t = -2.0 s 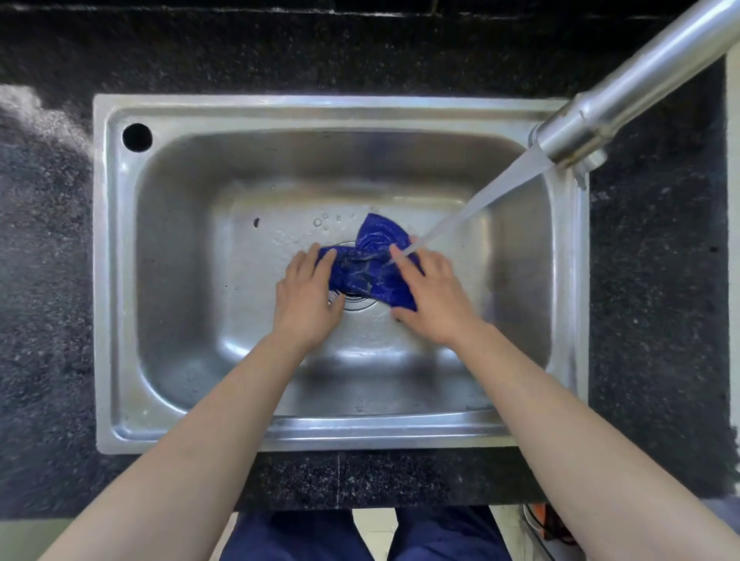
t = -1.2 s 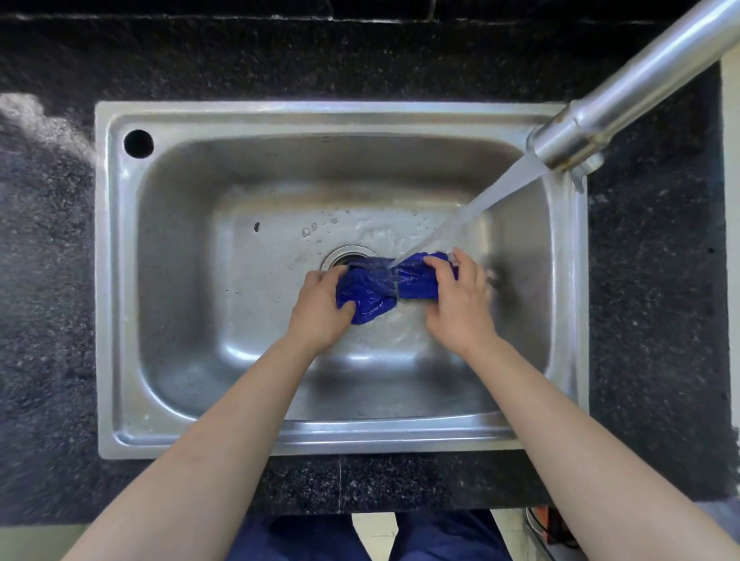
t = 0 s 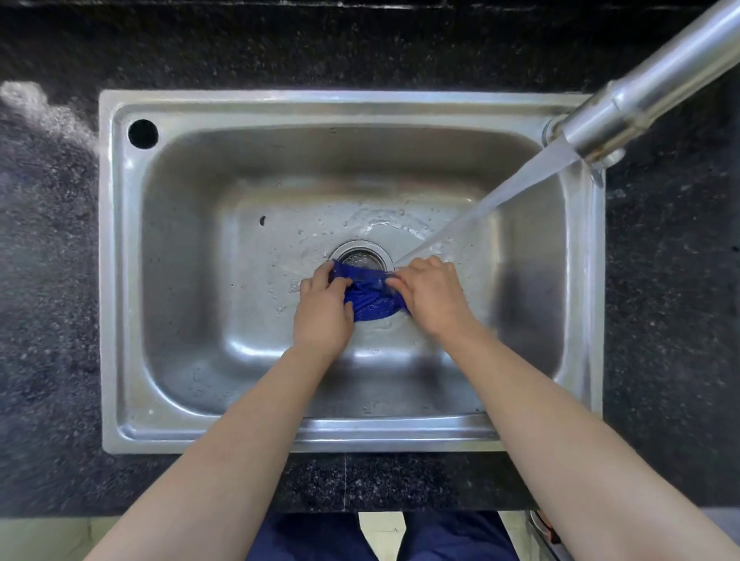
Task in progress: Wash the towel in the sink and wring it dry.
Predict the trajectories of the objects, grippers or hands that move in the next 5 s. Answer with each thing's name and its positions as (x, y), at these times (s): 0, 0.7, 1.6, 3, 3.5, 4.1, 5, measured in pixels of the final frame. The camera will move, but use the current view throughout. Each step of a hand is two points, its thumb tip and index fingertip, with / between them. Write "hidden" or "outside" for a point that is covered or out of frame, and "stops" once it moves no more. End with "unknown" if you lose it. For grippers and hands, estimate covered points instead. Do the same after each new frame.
blue towel: (370, 293) (391, 297) (403, 283) (392, 266) (399, 279) (401, 247) (386, 276)
left hand: (341, 303)/(345, 285) (353, 301)/(358, 276) (384, 263)/(385, 277) (332, 272)/(334, 264) (331, 279)/(330, 269) stops
right hand: (389, 278)/(399, 287) (417, 294)/(400, 270) (407, 271)/(400, 281) (383, 300)/(417, 234) (408, 248)/(419, 260) (417, 235)/(421, 254) (389, 307)/(400, 242)

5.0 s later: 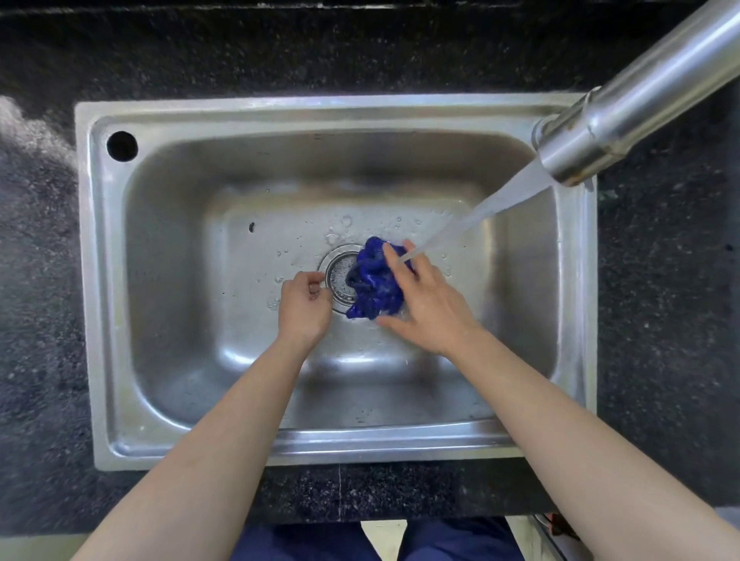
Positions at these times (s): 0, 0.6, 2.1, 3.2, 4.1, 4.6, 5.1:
blue towel: (378, 281) (395, 287) (382, 278) (382, 293) (360, 300) (344, 307) (373, 319)
metal faucet handle: (599, 162) (599, 162) (599, 162) (599, 162) (627, 152) stops
left hand: (323, 289)/(321, 276) (348, 272)/(339, 262) (350, 246)/(368, 253) (371, 270)/(367, 269) (352, 278)/(343, 264) (323, 264)/(332, 267) (329, 278)/(323, 249)
right hand: (382, 312)/(392, 246) (407, 270)/(429, 304) (370, 300)/(395, 261) (392, 284)/(399, 285) (627, 140)/(616, 141) (356, 307)/(352, 308) (449, 268)/(434, 301)

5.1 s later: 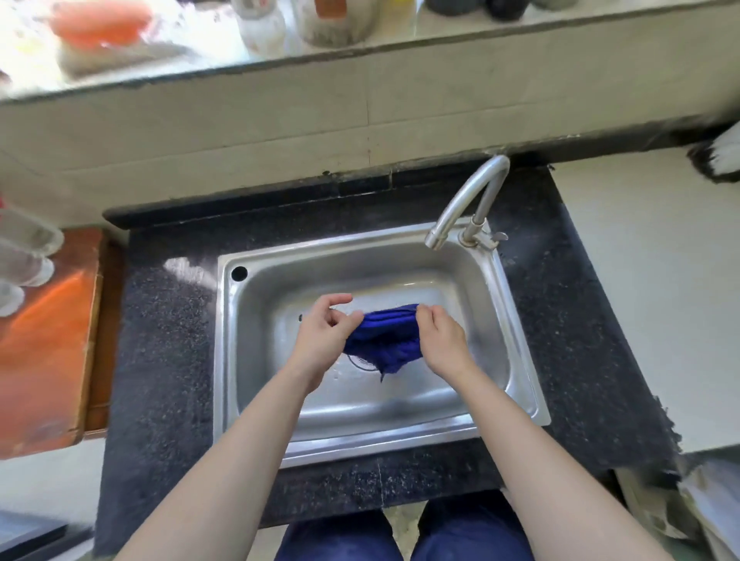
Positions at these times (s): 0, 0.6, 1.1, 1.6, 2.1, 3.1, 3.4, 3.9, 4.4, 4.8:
blue towel: (384, 337) (390, 338) (382, 350) (358, 337) (387, 345) (383, 390) (384, 400) (353, 349) (336, 364) (360, 355)
left hand: (358, 313)/(353, 301) (296, 303)/(299, 270) (336, 297)/(328, 305) (299, 321)/(306, 309) (298, 311)/(292, 327) (340, 412)/(326, 380) (336, 414)/(323, 422) (335, 340)/(357, 368) (345, 364)/(358, 358) (348, 379)/(350, 359)
right hand: (420, 304)/(417, 326) (404, 273)/(386, 258) (431, 323)/(407, 311) (484, 320)/(470, 324) (470, 316)/(468, 326) (432, 395)/(433, 366) (432, 393)/(451, 399) (368, 358)/(372, 359) (370, 388)/(387, 312) (407, 353)/(385, 324)

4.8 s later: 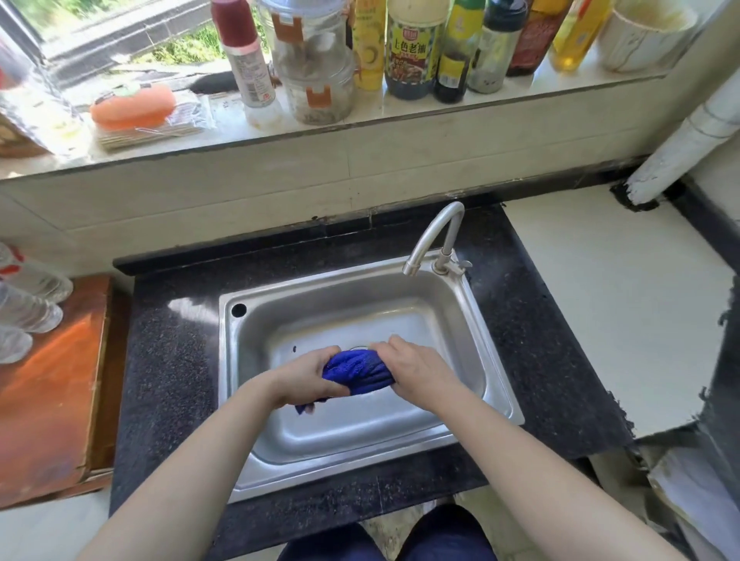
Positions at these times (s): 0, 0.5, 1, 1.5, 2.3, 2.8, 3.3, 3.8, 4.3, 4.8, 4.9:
blue towel: (355, 371) (356, 350) (328, 337) (355, 333) (358, 357) (353, 359) (356, 359) (363, 340) (343, 316) (351, 317) (356, 325)
left hand: (346, 391)/(346, 374) (343, 359)/(339, 356) (302, 334)/(321, 335) (334, 333)/(347, 338) (331, 303)/(319, 347) (312, 311)/(319, 358) (366, 359)/(384, 369) (339, 351)/(338, 343) (336, 318)/(332, 311) (330, 277)/(329, 300) (333, 291)/(327, 312)
right hand: (396, 367)/(375, 344) (375, 360)/(398, 364) (363, 338)/(367, 313) (371, 299)/(377, 295) (363, 304)/(380, 329) (376, 297)/(386, 315) (368, 268)/(375, 294) (367, 279)/(379, 299) (381, 282)/(370, 295) (351, 337)/(352, 285) (363, 325)/(372, 314)

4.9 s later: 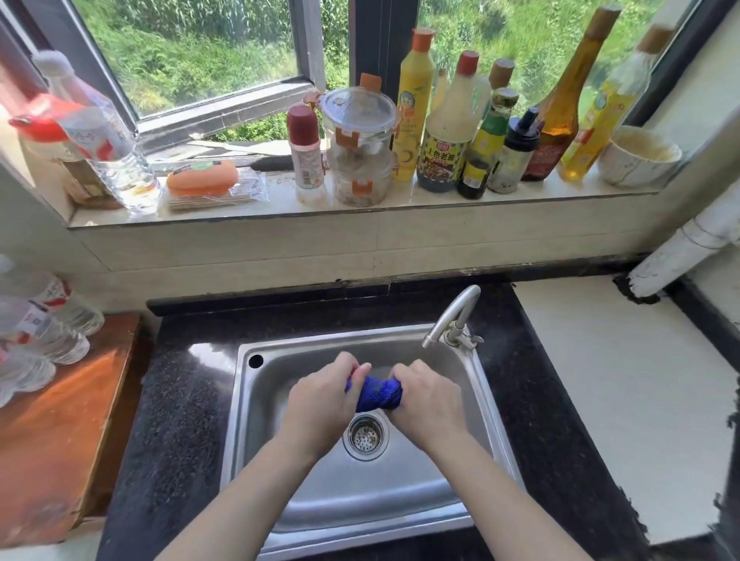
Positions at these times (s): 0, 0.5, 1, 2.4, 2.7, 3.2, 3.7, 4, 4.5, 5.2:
blue towel: (376, 393) (359, 415) (353, 400) (343, 396) (340, 410) (343, 415) (347, 388) (342, 392) (343, 415) (355, 397)
left hand: (360, 359)/(351, 378) (331, 391)/(328, 406) (351, 406)/(345, 390) (329, 382)/(341, 373) (330, 418)/(335, 393) (335, 432)/(339, 399) (330, 390)/(329, 374) (337, 395)/(335, 379) (345, 414)/(344, 411) (346, 408)/(354, 372)
right hand: (382, 393)/(390, 383) (375, 428)/(385, 423) (377, 414)/(380, 355) (353, 403)/(359, 384) (351, 425)/(362, 402) (366, 414)/(366, 401) (360, 375)/(359, 403) (357, 388)/(354, 390) (368, 406)/(371, 383) (374, 403)/(367, 373)

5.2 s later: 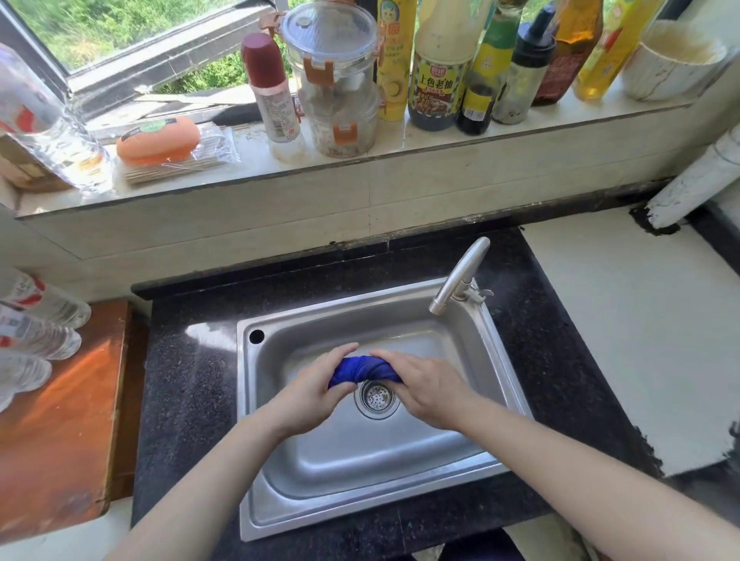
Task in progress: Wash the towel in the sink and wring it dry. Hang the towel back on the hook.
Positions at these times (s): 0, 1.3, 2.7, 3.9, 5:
blue towel: (363, 370) (348, 371) outside hidden hidden
left hand: (354, 382)/(360, 344) (317, 354)/(326, 366) outside unknown
right hand: (383, 375)/(373, 344) (399, 365)/(389, 355) (325, 482)/(332, 496) unknown

